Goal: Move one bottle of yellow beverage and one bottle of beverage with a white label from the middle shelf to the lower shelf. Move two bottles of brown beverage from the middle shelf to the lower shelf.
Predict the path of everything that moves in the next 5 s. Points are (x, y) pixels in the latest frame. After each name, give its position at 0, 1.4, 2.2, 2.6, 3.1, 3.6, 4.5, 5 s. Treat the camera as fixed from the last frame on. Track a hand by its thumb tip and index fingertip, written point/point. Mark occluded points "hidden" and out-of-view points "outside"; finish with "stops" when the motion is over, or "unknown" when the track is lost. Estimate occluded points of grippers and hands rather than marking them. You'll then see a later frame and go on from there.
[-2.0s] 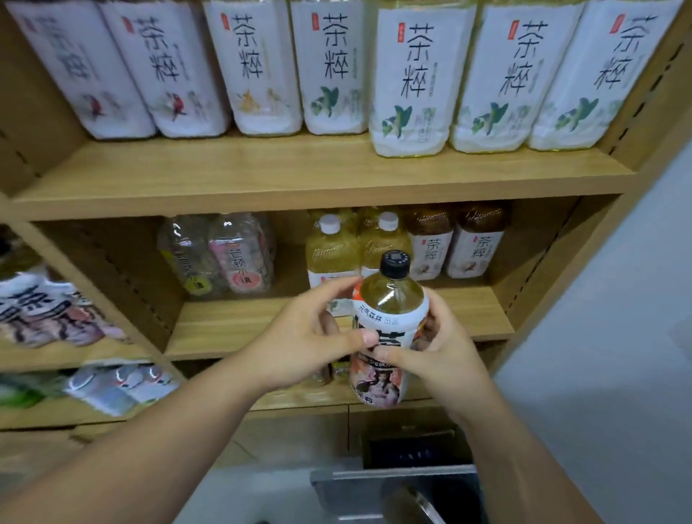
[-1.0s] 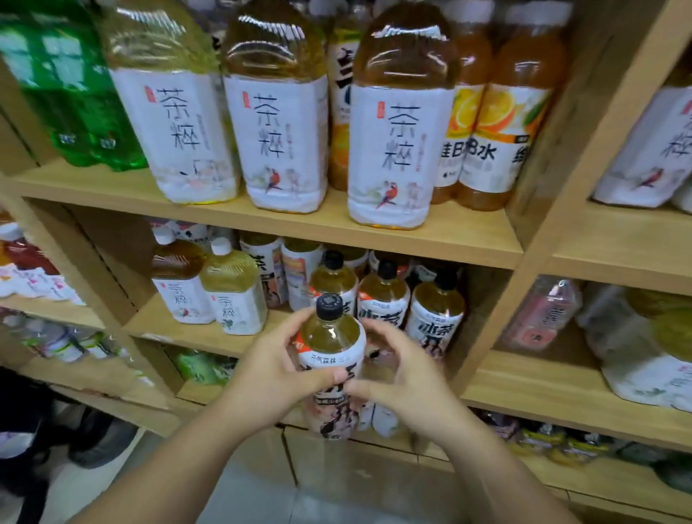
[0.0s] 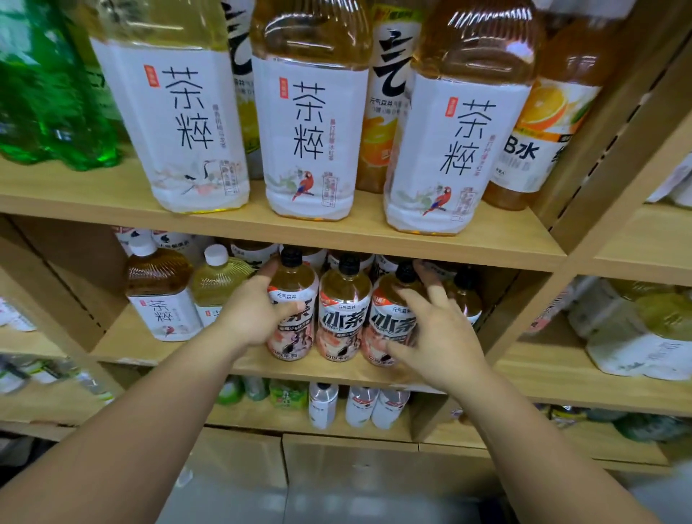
brown tea bottle with parrot label: (310, 113) (323, 95) (336, 106) (359, 129) outside outside outside outside
brown tea bottle with parrot label: (460, 121) (456, 114) (453, 123) (493, 151) outside outside outside outside
left hand: (302, 304)/(286, 262) (338, 159)/(281, 106) (342, 170)/(301, 103) (358, 187)/(330, 124) (688, 269)/(634, 207) outside (678, 229)/outside (658, 205)/(688, 113)
right hand: (378, 339)/(393, 280) (439, 181)/(482, 135) (433, 195)/(459, 153) (462, 228)/(504, 175) outside outside outside outside

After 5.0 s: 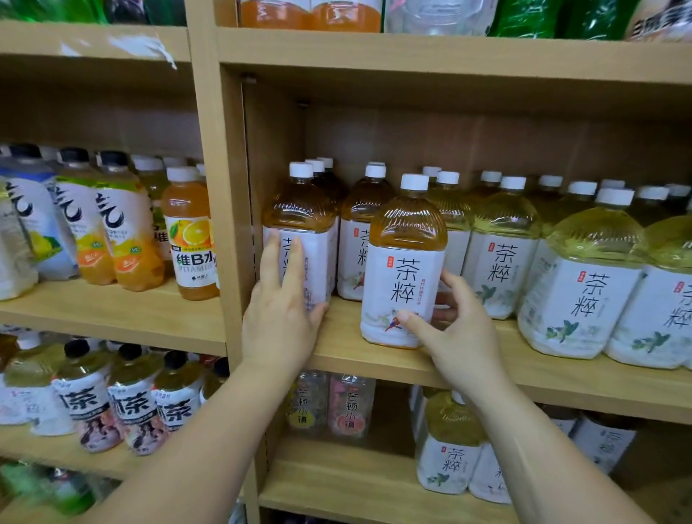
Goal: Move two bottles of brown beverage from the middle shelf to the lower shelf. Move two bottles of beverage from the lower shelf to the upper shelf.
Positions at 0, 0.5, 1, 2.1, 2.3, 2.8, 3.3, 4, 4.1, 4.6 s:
brown tea bottle with parrot label: (403, 263) (365, 249) (358, 239) stops
brown tea bottle with parrot label: (7, 384) (7, 384) (7, 384) (7, 384) (7, 384) (9, 373) (19, 378) outside outside outside
yellow-green tea bottle with leaf label: (39, 386) (39, 386) (39, 386) (39, 386) (39, 386) (43, 378) (16, 394) outside outside outside
left hand: (325, 301)/(291, 236) (311, 297)/(288, 244) (293, 354)/(278, 304) outside outside outside outside outside outside outside/(8, 478)
right hand: (396, 313)/(431, 267) (361, 296)/(390, 256) (362, 304)/(392, 269) outside/(10, 361) outside/(34, 347) (5, 386)/(52, 363) outside/(28, 367) outside outside outside

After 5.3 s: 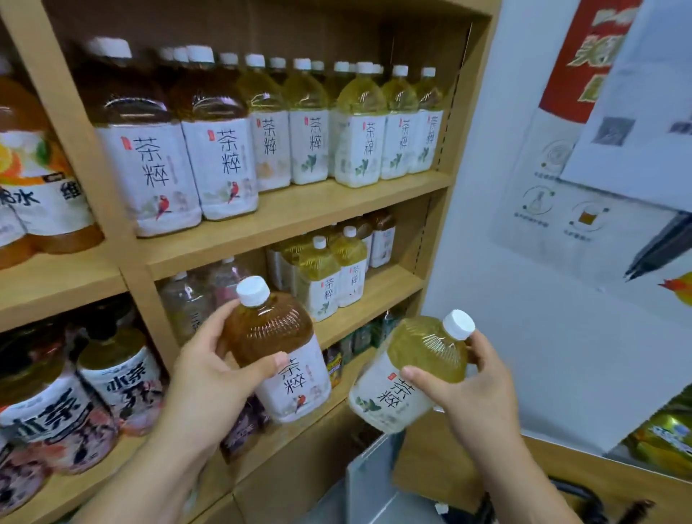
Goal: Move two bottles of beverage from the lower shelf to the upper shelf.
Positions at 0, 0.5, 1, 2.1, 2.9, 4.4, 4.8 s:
brown tea bottle with parrot label: (277, 351) (297, 227) (303, 156) (308, 149) (411, 266) (398, 241) (397, 242)
yellow-green tea bottle with leaf label: (411, 373) (413, 209) (336, 141) (310, 134) (305, 171) stops
left hand: (288, 362)/(256, 301) (318, 235)/(280, 182) (321, 138)/(289, 100) (338, 129)/(302, 89) (428, 258)/(413, 231) (407, 251)/(392, 243) (379, 325)/(364, 310)
right hand: (399, 375)/(436, 328) (407, 199)/(429, 163) (337, 123)/(342, 78) (330, 171)/(320, 128) (424, 276)/(425, 260) (410, 271)/(410, 246) (392, 309)/(384, 295)

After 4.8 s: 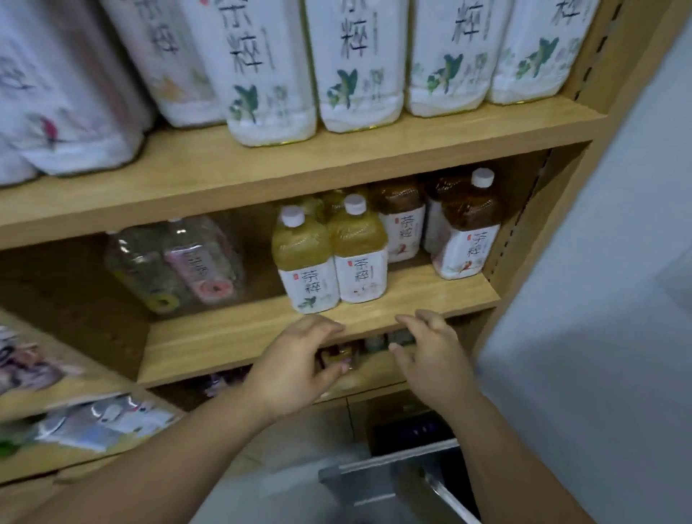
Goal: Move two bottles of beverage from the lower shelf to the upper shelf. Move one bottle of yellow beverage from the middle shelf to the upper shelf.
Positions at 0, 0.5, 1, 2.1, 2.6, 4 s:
left hand: (345, 368)/(340, 332) (29, 493)/(18, 451) outside outside outside outside
right hand: (393, 342)/(398, 313) (102, 434)/(117, 390) outside outside outside (20, 159)/(3, 39)

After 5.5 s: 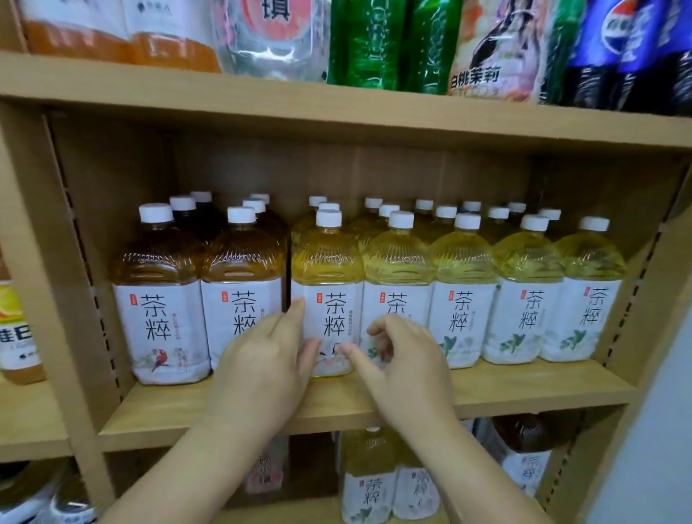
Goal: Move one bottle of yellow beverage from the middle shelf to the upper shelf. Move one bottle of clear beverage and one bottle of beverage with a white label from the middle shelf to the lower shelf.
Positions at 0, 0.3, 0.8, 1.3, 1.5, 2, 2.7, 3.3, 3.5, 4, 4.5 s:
clear bottle with pink label: (272, 35) (272, 35) outside outside outside outside outside outside outside outside (250, 494)
black-capped peach iced tea bottle: (503, 45) (503, 45) outside outside outside outside outside (402, 413) (371, 484) outside outside
left hand: (311, 347)/(293, 302) (314, 181)/(295, 131) outside (359, 13)/outside outside outside unknown
right hand: (341, 344)/(368, 339) (445, 180)/(459, 182) outside (484, 20)/outside (492, 16)/outside (478, 29)/outside outside outside/(399, 426) outside/(362, 504) outside outside

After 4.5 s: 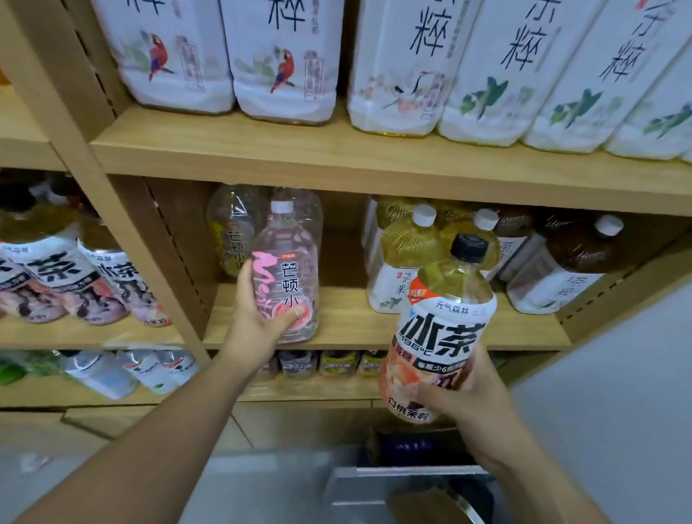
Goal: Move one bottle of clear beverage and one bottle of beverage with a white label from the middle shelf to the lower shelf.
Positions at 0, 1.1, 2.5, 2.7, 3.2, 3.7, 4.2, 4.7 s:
clear bottle with pink label: (284, 272) (296, 260) (35, 290) (35, 290) (35, 290) hidden hidden hidden
black-capped peach iced tea bottle: (437, 332) (434, 324) outside outside outside outside outside outside
left hand: (303, 312)/(266, 260) (311, 300)/(278, 267) outside outside outside outside outside outside
right hand: (406, 404)/(427, 328) (401, 386)/(424, 322) outside outside outside outside outside outside

